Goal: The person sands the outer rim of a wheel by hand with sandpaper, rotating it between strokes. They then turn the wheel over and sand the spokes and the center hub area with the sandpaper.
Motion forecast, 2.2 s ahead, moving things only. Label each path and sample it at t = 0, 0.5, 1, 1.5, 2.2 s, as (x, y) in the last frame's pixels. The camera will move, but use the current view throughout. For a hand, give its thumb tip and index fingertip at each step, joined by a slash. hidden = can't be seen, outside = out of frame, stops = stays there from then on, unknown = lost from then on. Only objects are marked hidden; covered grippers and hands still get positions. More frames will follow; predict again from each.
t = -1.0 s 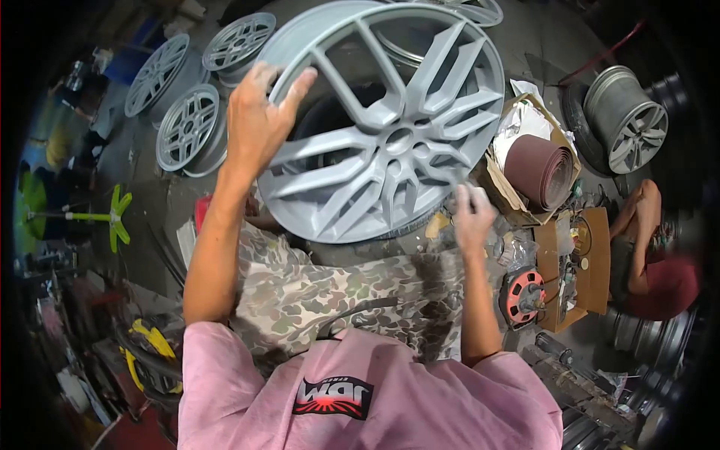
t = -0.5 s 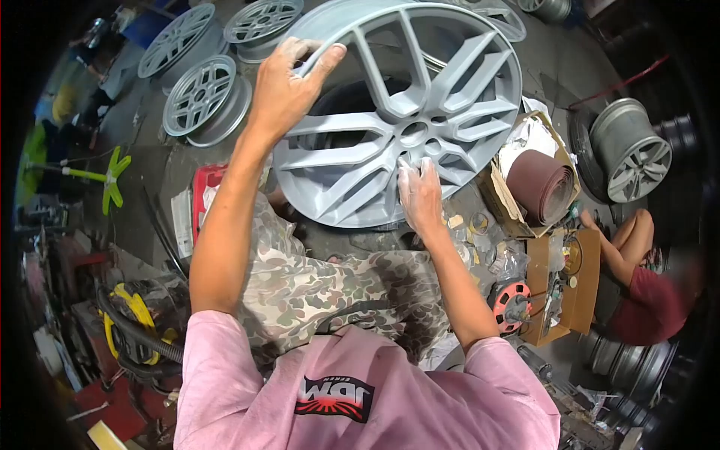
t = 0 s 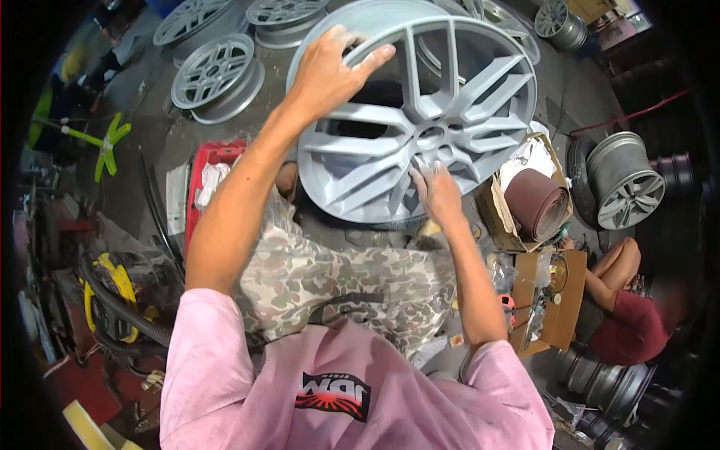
small piece of sandpaper: (420, 164) (420, 163) (419, 157) (419, 158) (439, 136)
left hand: (387, 55)/(361, 42) (390, 58)/(366, 38) (391, 58)/(363, 44) (390, 58)/(370, 50) (386, 54)/(391, 30)
right hand: (414, 173)/(421, 172) (434, 178)/(422, 160) (431, 173)/(428, 167) (426, 161)/(422, 167) (443, 158)/(438, 142)

